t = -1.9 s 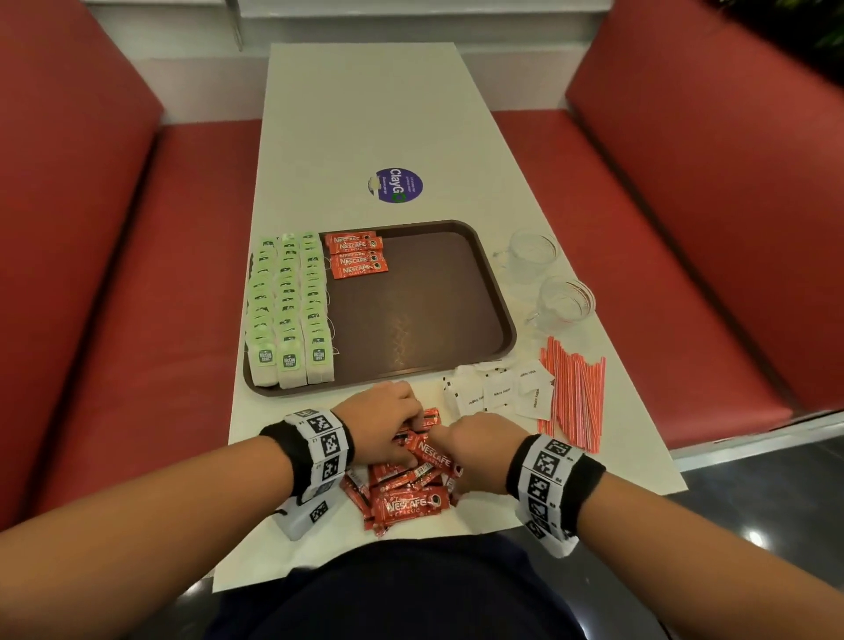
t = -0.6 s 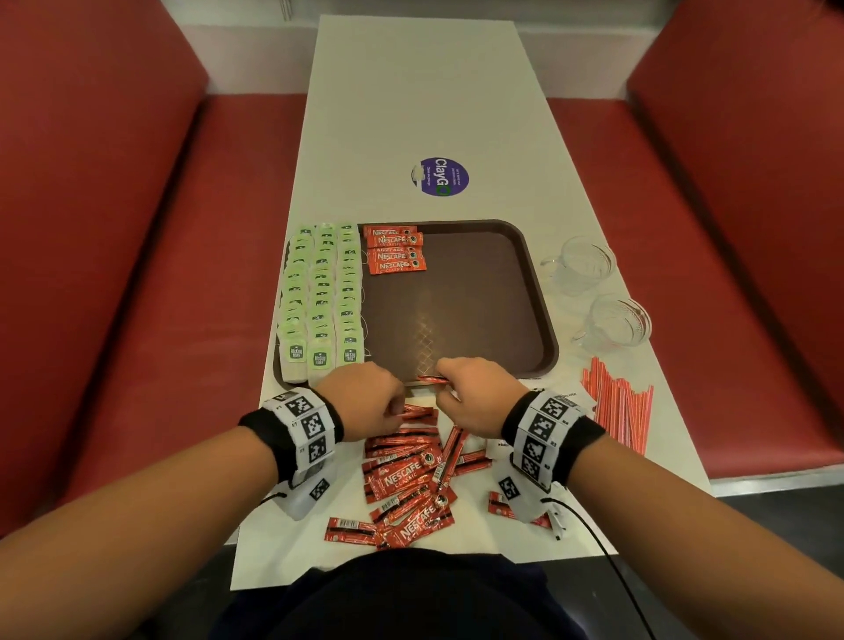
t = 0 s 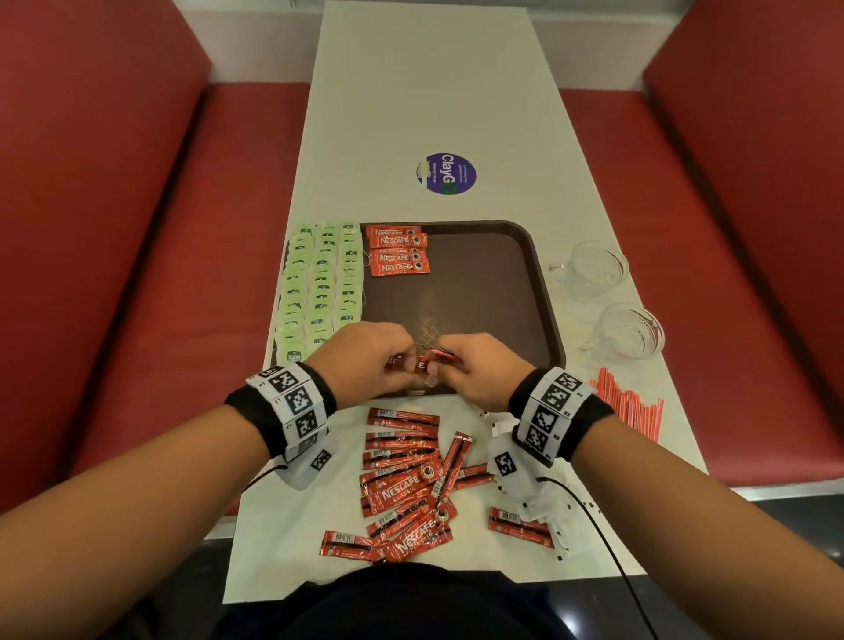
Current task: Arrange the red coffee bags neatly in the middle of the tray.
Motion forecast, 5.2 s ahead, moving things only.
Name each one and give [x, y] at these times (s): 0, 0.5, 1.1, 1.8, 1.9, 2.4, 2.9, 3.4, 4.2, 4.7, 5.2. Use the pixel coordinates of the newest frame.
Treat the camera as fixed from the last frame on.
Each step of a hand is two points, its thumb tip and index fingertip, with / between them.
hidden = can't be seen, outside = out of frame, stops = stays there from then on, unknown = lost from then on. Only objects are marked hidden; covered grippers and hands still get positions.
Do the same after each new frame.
red Nescafe coffee sachet: [400, 360] [412, 287] [407, 272] stops
red Nescafe coffee sachet: [439, 356] [464, 310] [472, 316] [441, 316] [432, 310] [404, 280] stops
red Nescafe coffee sachet: [401, 487] [401, 487] [401, 487] [401, 487] [401, 487] [401, 487] [401, 487] [401, 487] [393, 389] [393, 387] [417, 295]
red Nescafe coffee sachet: [451, 466] [451, 466] [451, 466] [451, 466] [451, 466] [451, 466] [442, 465] [447, 430] [429, 397] [441, 351] [465, 320]
left hand: [419, 380]/[409, 371] [399, 286]/[397, 289] [393, 271]/[386, 268] [431, 305]/[430, 309] [416, 296]/[416, 300] [385, 271]/[379, 272] [397, 264]/[387, 267] [411, 412]/[402, 407] [401, 401]/[401, 392] [422, 368]/[416, 361] [404, 293]/[406, 297]
right hand: [428, 367]/[443, 375] [456, 319]/[460, 313] [481, 321]/[485, 321] [452, 314]/[453, 312] [452, 326]/[456, 306] [452, 460]/[439, 430] [460, 456]/[458, 442] [467, 430]/[464, 428] [412, 413]/[432, 420] [416, 363]/[426, 364] [448, 321]/[461, 329]

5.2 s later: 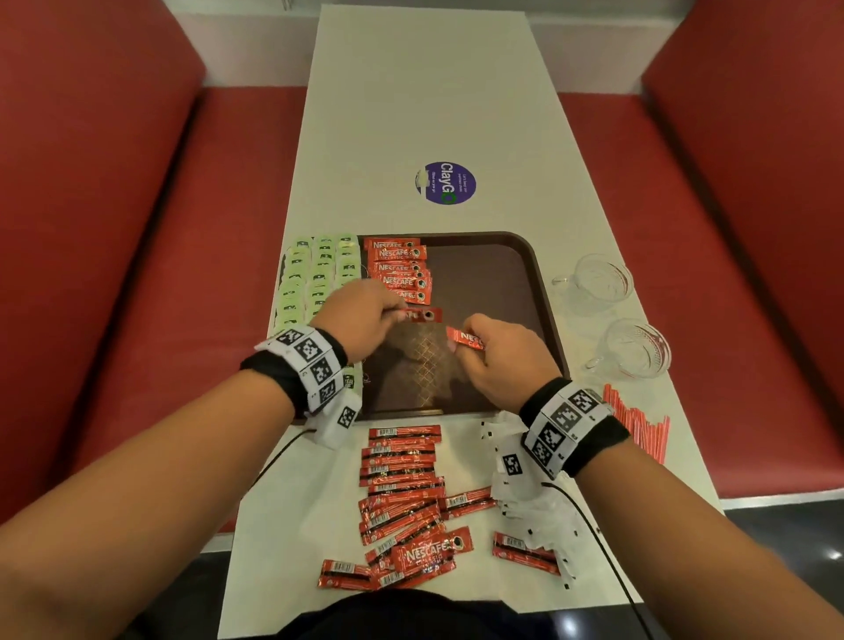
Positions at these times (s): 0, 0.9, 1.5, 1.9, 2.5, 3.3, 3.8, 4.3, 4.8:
red Nescafe coffee sachet: [418, 314] [405, 300] [405, 300] [405, 300] [405, 300] [405, 300] [405, 300] hidden hidden
red Nescafe coffee sachet: [467, 339] [453, 334] [401, 309] [407, 302] [399, 308] [399, 308] [399, 308] hidden hidden
red Nescafe coffee sachet: [405, 433] [405, 433] [405, 433] [397, 430] [404, 452] [440, 415] [434, 399] [456, 357] [464, 357]
red Nescafe coffee sachet: [398, 450] [398, 450] [398, 450] [398, 450] [398, 450] [414, 446] [416, 406] [404, 316] [417, 311]
left hand: [404, 310]/[406, 314] [441, 282]/[429, 288] [384, 310]/[378, 309] [391, 304]/[382, 300] [401, 354]/[392, 359] [396, 444]/[393, 446] [426, 415]/[414, 411] [397, 314]/[396, 314] [408, 306]/[402, 303]
right hand: [450, 340]/[464, 348] [464, 336]/[457, 338] [434, 387]/[434, 369] [416, 435]/[424, 432] [432, 435]/[429, 435] [440, 437]/[441, 424] [426, 411]/[439, 422] [453, 365]/[455, 376] [472, 364]/[462, 363]

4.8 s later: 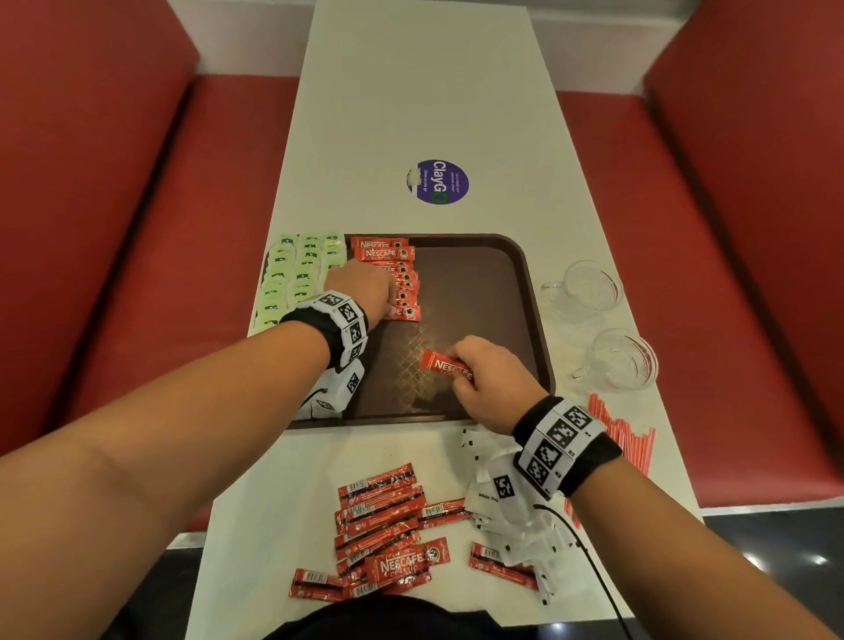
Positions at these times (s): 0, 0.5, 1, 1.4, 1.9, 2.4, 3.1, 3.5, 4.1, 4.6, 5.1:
red Nescafe coffee sachet: [447, 364] [440, 353] [389, 323] [394, 314] [385, 324] [385, 324] [385, 324] [385, 324] [385, 324] hidden hidden
red Nescafe coffee sachet: [376, 482] [376, 482] [376, 482] [376, 482] [375, 475] [394, 452] [425, 435] [440, 411] [435, 374] [432, 367] [433, 363]
red Nescafe coffee sachet: [380, 516] [380, 516] [380, 516] [380, 516] [380, 516] [380, 516] [395, 501] [393, 432] [402, 382] [397, 329] [399, 321]
red Nescafe coffee sachet: [377, 503] [377, 503] [377, 503] [377, 503] [377, 503] [373, 474] [387, 475] stops
left hand: [393, 308]/[387, 305] [437, 345]/[432, 344] [370, 314]/[367, 320] [373, 305]/[370, 308] [370, 381]/[358, 387] [374, 487]/[370, 452] [393, 459]/[408, 456] [395, 416]/[381, 422] [405, 384]/[404, 382] [391, 326]/[384, 322] [411, 304]/[394, 306]
right hand: [454, 371]/[445, 370] [443, 356]/[442, 354] [417, 409]/[420, 390] [388, 489]/[382, 451] [393, 491]/[386, 465] [422, 455]/[410, 451] [419, 448]/[440, 461] [415, 416]/[431, 430] [418, 377]/[424, 392] [440, 367]/[438, 393] [442, 367]/[427, 356]

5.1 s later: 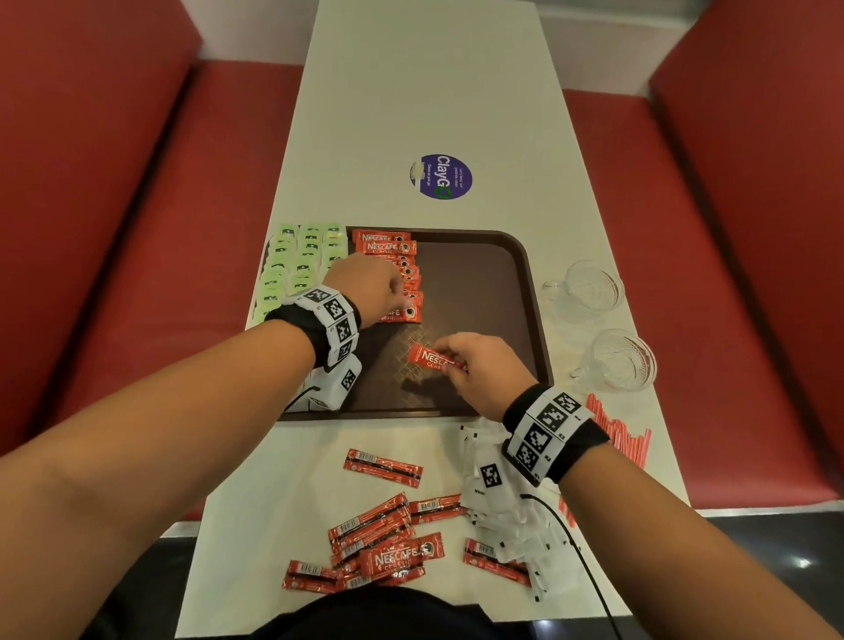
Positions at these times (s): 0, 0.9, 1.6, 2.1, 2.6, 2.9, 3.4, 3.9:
red Nescafe coffee sachet: [433, 359] [396, 318] [387, 327] [387, 327] [387, 327] [387, 327] [387, 327] hidden
red Nescafe coffee sachet: [368, 516] [368, 516] [368, 516] [362, 525] [361, 435] [374, 430] [404, 380] [437, 345]
red Nescafe coffee sachet: hidden hidden hidden hidden [328, 513] [337, 451] [369, 393] [394, 336]
red Nescafe coffee sachet: [401, 554] [401, 554] [401, 554] [389, 556] [390, 476] [405, 477] stops
red Nescafe coffee sachet: hidden [382, 577] [382, 577] [370, 583] [357, 494] stops
left hand: [412, 299]/[395, 301] [383, 309]/[374, 310] [337, 433]/[343, 434] [314, 593]/[317, 541] [301, 512]/[297, 508] [316, 468]/[299, 466] [373, 407]/[366, 397] [373, 326]/[370, 329]
right hand: [441, 364]/[427, 352] [395, 443]/[400, 421] [403, 467]/[397, 466] [390, 605]/[384, 525] [378, 504]/[388, 473] [368, 451]/[383, 433] [394, 391]/[406, 405] [446, 361]/[449, 356]

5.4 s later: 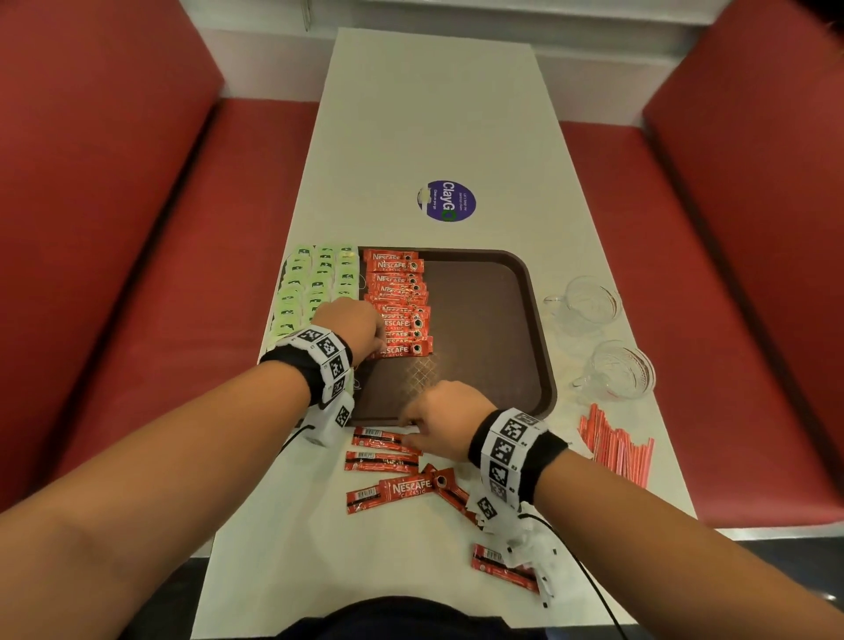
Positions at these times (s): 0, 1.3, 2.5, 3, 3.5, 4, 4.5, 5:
red Nescafe coffee sachet: [381, 462] [387, 462] [405, 359] [409, 357] hidden hidden hidden hidden
red Nescafe coffee sachet: [384, 439] [390, 436] [442, 346] [452, 359] [435, 354] [407, 345] [408, 363] [405, 360]
left hand: [384, 343]/[377, 344] [369, 468]/[366, 449] [391, 356]/[388, 352] [401, 352]/[388, 346] [425, 357]/[421, 350] [417, 359]/[415, 350] [393, 361]/[382, 360] [399, 354]/[383, 350]
right hand: [400, 436]/[401, 428] [404, 432]/[413, 436] [435, 348]/[440, 352] [450, 354]/[452, 358] [429, 359]/[440, 356] [425, 365]/[428, 364] [428, 453]/[437, 427] [442, 497]/[462, 464]

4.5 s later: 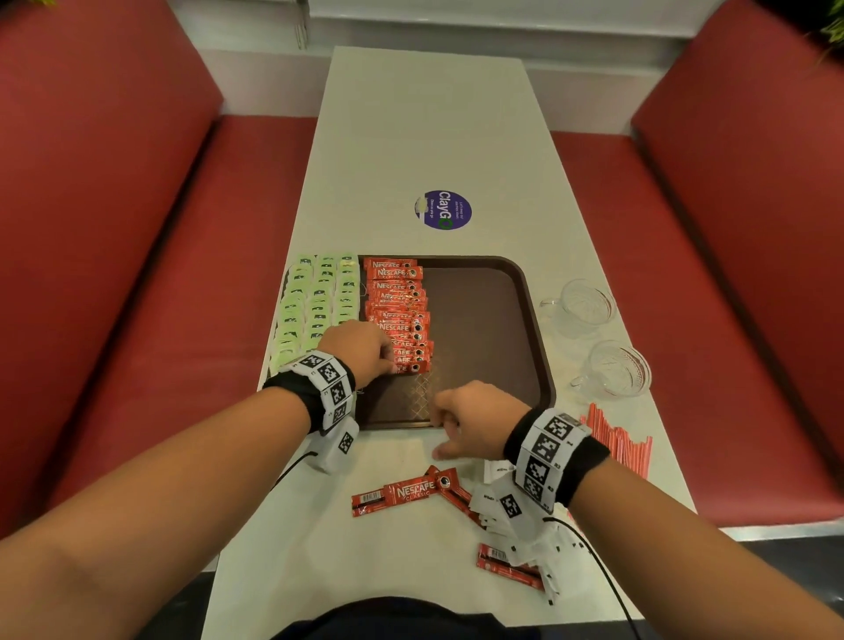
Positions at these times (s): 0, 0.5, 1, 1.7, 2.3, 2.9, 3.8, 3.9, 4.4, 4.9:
red Nescafe coffee sachet: [421, 486] [421, 486] [414, 464] [396, 464] [397, 402] [407, 373] [408, 365] [408, 365] [408, 365] hidden
red Nescafe coffee sachet: [454, 496] [459, 501] [452, 493] [421, 445] [426, 388] [448, 365] [408, 378] [406, 381] [412, 380] hidden
red Nescafe coffee sachet: [373, 500] [373, 500] [373, 500] [373, 500] [373, 500] [373, 500] [373, 500] [373, 500] [376, 492] [484, 458]
left hand: [395, 366]/[384, 365] [401, 359]/[385, 355] [418, 471]/[409, 448] [384, 460]/[371, 453] [390, 400]/[391, 395] [389, 367]/[383, 365] [389, 367]/[383, 372] [386, 371]/[379, 375] [395, 365]/[379, 368] [450, 411]/[445, 414]
right hand: [432, 454]/[440, 428] [446, 498]/[466, 465] [447, 498]/[468, 473] [429, 453]/[437, 456] [419, 395]/[418, 398] [458, 369]/[453, 375] [430, 389]/[438, 367] [431, 404]/[442, 390] [391, 505]/[402, 478] [489, 462]/[496, 454]

